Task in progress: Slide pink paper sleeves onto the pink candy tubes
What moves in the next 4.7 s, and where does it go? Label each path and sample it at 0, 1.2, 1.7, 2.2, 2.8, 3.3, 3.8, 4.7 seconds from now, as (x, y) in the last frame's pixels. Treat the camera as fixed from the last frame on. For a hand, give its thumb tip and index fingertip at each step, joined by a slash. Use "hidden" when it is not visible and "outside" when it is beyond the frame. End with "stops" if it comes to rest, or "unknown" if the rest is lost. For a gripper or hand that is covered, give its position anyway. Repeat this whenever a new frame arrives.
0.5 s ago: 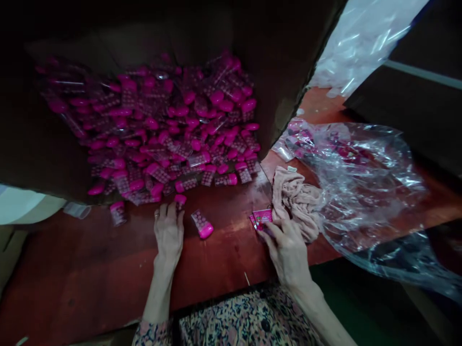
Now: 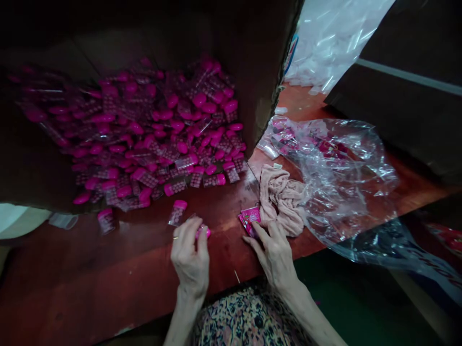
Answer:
pink printed sleeve: (251, 218) (230, 236) (222, 229) (212, 222) (229, 238) (217, 214) (203, 220) (212, 239)
pink printed sleeve: (245, 222) hidden hidden hidden (225, 241) (217, 219) (215, 227) (213, 244)
left hand: (203, 228)/(203, 220) (229, 215)/(243, 232) (215, 209)/(223, 226) (215, 203)/(214, 224) (227, 223)/(223, 218) (208, 201)/(211, 213) unknown
right hand: (249, 233)/(248, 222) (237, 236)/(231, 240) (218, 221)/(216, 231) unknown

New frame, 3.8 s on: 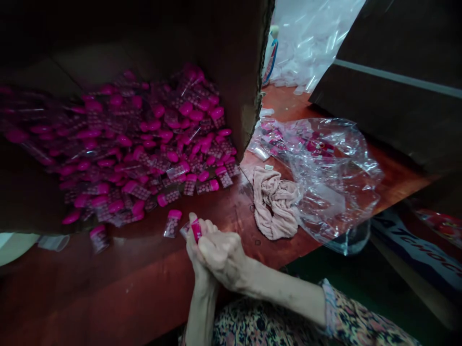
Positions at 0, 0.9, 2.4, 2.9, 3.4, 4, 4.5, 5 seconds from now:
pink printed sleeve: (196, 231) (206, 249) (200, 254) (200, 249) (216, 232) (206, 271) (206, 264) (187, 241)
pink printed sleeve: (209, 237) (207, 255) hidden (197, 254) (176, 269) stops
right hand: (199, 231)/(206, 244) (216, 248)/(221, 267) (196, 239)/(199, 254) (195, 225)/(205, 243) (215, 214)/(218, 229) (196, 245)/(197, 253) (201, 240)/(207, 254) (195, 249)/(196, 251)

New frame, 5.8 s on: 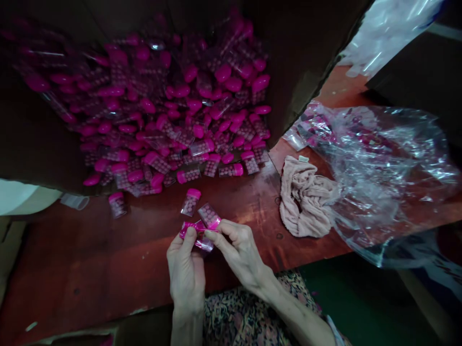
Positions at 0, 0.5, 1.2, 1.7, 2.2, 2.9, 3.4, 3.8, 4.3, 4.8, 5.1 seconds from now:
pink-capped candy tube: (209, 216) (209, 216) (209, 216) (218, 213) (223, 215) (228, 213) (228, 213) (233, 208) (230, 212) (225, 216) (229, 213)
pink printed sleeve: (196, 233) (198, 232) (188, 237) (176, 236) (194, 230) (194, 224) (196, 226) (204, 221) (203, 221) (193, 220) (196, 220)
left hand: (196, 226)/(195, 227) (188, 228)/(187, 229) (181, 228)/(182, 230) (170, 225)/(169, 230) (188, 220)/(188, 223) (187, 215)/(189, 221) (190, 214)/(192, 218) (205, 216)/(203, 217) (209, 219)/(204, 217) (195, 214)/(188, 215) (201, 215)/(194, 214)
right hand: (209, 229)/(212, 246) (211, 229)/(208, 237) (221, 211)/(217, 210) (215, 219)/(215, 204) (211, 210)/(231, 202) (217, 206)/(231, 198) (216, 208)/(230, 199) (220, 204)/(235, 195) (225, 200)/(236, 200) (216, 209)/(234, 207) (222, 205)/(236, 205)

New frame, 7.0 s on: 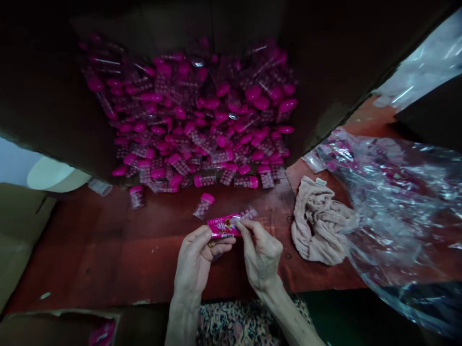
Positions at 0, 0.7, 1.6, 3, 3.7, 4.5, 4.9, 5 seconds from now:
pink-capped candy tube: (247, 214) (247, 214) (247, 214) (238, 219) (237, 237) (243, 241) (245, 248) (244, 251)
pink printed sleeve: (224, 227) (216, 258) (208, 266) (195, 252) (204, 245) (207, 247) (212, 251) (212, 251)
left hand: (216, 230)/(222, 227) (209, 251)/(215, 242) (205, 262)/(209, 252) (194, 252)/(191, 249) (203, 244)/(201, 239) (208, 245)/(203, 238) (211, 244)/(208, 240) (212, 244)/(210, 238)
right hand: (240, 225)/(235, 226) (233, 259)/(221, 253) (218, 262)/(212, 276) (235, 229)/(243, 222) (237, 248)/(243, 232) (242, 253)/(247, 235) (245, 258)/(246, 239) (244, 259)/(245, 240)

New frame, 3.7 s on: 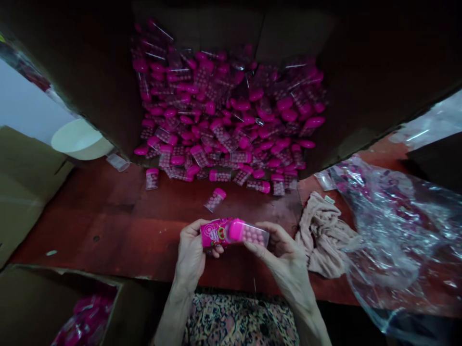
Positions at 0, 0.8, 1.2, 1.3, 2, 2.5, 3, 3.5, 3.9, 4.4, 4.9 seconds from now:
pink-capped candy tube: (248, 233) (253, 237) (254, 244) (253, 247) (261, 237) (263, 234) (262, 236) (266, 232) (263, 220) stops
pink printed sleeve: (217, 234) (219, 236) (223, 240) (223, 240) (225, 242) (228, 240) (228, 238) (228, 237) (228, 237) (229, 242) (227, 236)
left hand: (216, 232)/(214, 228) (220, 234)/(216, 227) (223, 234)/(221, 230) (224, 234)/(222, 228) (227, 235)/(228, 233) (232, 233)/(228, 234) (231, 232)/(228, 231) (231, 234)/(230, 226) (228, 233)/(228, 225) (233, 238)/(232, 228) (229, 232)/(228, 225)
right hand: (249, 242)/(256, 229) (252, 247)/(259, 233) (255, 253)/(257, 236) (253, 253)/(255, 237) (261, 244)/(266, 230) (261, 243)/(270, 230) (261, 244)/(269, 231) (265, 237)/(270, 225) (266, 231)/(266, 216) (243, 238)/(245, 233) (260, 226)/(258, 220)

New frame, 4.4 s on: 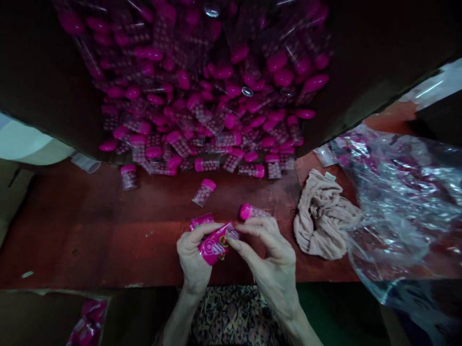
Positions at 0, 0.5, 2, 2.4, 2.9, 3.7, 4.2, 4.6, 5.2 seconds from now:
pink-capped candy tube: (254, 213) (255, 215) (259, 240) (256, 243) (261, 230) (251, 232) (250, 235) (255, 236) (244, 228)
pink printed sleeve: (218, 243) (216, 234) (226, 243) (224, 244) (227, 221) (221, 215) (218, 217) (235, 209) (223, 206)
left hand: (224, 236)/(221, 226) (219, 230)/(217, 222) (235, 237)/(238, 229) (232, 237)/(235, 230) (201, 224)/(221, 214) (229, 225)/(234, 213) (235, 224)/(239, 216) (245, 223)/(256, 225) (232, 219)/(248, 220)
right hand: (233, 238)/(235, 232) (253, 219)/(251, 212) (248, 246)/(245, 237) (244, 250)/(239, 239) (243, 233)/(243, 224) (237, 235)/(240, 231) (237, 236)/(238, 231) (245, 235)/(245, 231) (241, 230)/(231, 229)

